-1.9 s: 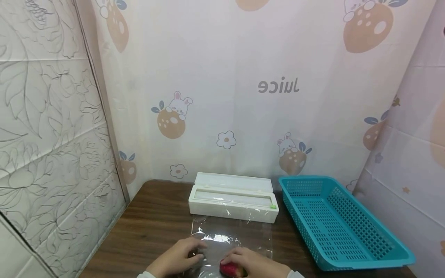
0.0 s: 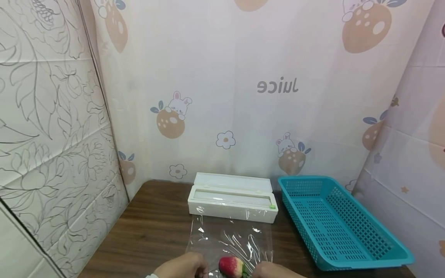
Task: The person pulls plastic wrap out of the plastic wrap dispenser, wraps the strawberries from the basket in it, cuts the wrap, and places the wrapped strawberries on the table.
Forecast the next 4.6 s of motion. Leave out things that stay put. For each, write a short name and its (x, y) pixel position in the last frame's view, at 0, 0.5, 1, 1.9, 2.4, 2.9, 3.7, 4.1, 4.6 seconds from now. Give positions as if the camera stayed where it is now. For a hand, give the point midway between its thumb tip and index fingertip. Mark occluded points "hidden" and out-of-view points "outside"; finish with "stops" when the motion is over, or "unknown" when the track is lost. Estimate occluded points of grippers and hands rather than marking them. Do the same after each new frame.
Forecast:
left hand: outside outside outside (213, 275) (217, 263) (221, 262) (240, 267) stops
right hand: outside outside outside outside outside (264, 277) outside (264, 277) (248, 264)

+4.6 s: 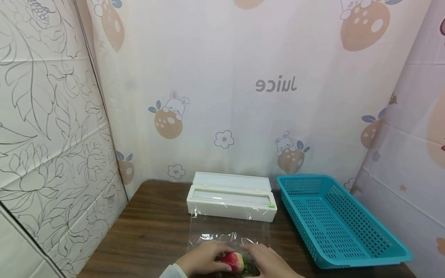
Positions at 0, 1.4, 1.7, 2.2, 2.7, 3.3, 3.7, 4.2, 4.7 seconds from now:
left hand: (241, 264) (233, 259) (231, 254) (236, 262) (239, 262) (238, 262) (238, 261) (238, 259) (238, 256)
right hand: (247, 263) (241, 265) (241, 263) (242, 261) (241, 261) (243, 255) (237, 271) (241, 264) (240, 262)

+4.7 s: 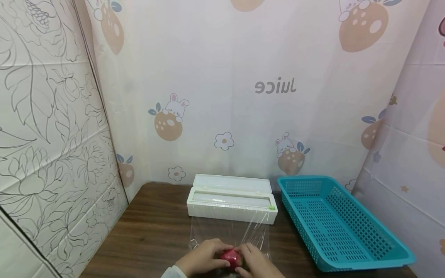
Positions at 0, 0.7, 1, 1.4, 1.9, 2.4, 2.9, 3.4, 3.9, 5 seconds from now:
red strawberry: (232, 258) (231, 252) (230, 251) (230, 250) (231, 250) (231, 247) (231, 245) (232, 241) (232, 238) (232, 234)
clear plastic wrap sheet: (231, 239) (230, 236) (230, 236) (230, 236) (230, 235) (230, 234) (231, 233) (230, 232) stops
left hand: (239, 258) (234, 251) (233, 249) (233, 249) (237, 252) (237, 250) (237, 245) (237, 241) (237, 238) (238, 236)
right hand: (241, 265) (240, 254) (239, 251) (240, 249) (240, 246) (240, 245) (240, 244) (242, 241) (241, 242) (240, 237)

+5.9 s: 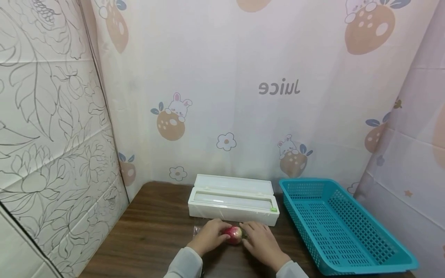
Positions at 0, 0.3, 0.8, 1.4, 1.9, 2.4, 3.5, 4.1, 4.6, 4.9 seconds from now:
clear plastic wrap sheet: (232, 229) (231, 230) (231, 231) (227, 234) (221, 233) (221, 234) (221, 233) (226, 234) stops
left hand: (238, 234) (238, 233) (237, 235) (227, 227) (205, 204) (201, 198) stops
right hand: (248, 234) (243, 237) (242, 236) (243, 236) (242, 237) (242, 238) (243, 235) (260, 223) (275, 213) (276, 212)

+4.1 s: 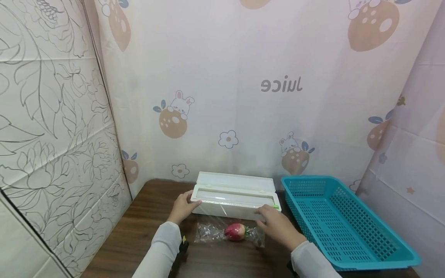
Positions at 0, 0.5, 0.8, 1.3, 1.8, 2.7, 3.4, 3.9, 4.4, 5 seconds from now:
green slide cutter of the dispenser: (276, 207) (276, 207) (275, 206) (275, 206) (274, 206) (274, 206) (270, 205) (267, 204) (263, 204) (263, 204)
right hand: (262, 220) (277, 210) (278, 209) (277, 209) (276, 209) (277, 210) (274, 210) (273, 210) (270, 208) (267, 209)

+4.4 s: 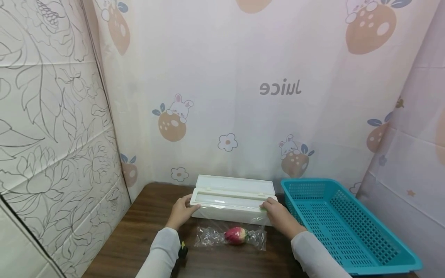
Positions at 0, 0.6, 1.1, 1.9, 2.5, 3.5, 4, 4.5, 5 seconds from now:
green slide cutter of the dispenser: (263, 207) (263, 207) (262, 208) (254, 207) (251, 206) (248, 206) (245, 206) (242, 205) (241, 205)
right hand: (271, 211) (267, 212) (266, 213) (262, 210) (257, 209) (253, 208) (250, 208) (247, 207) (246, 210)

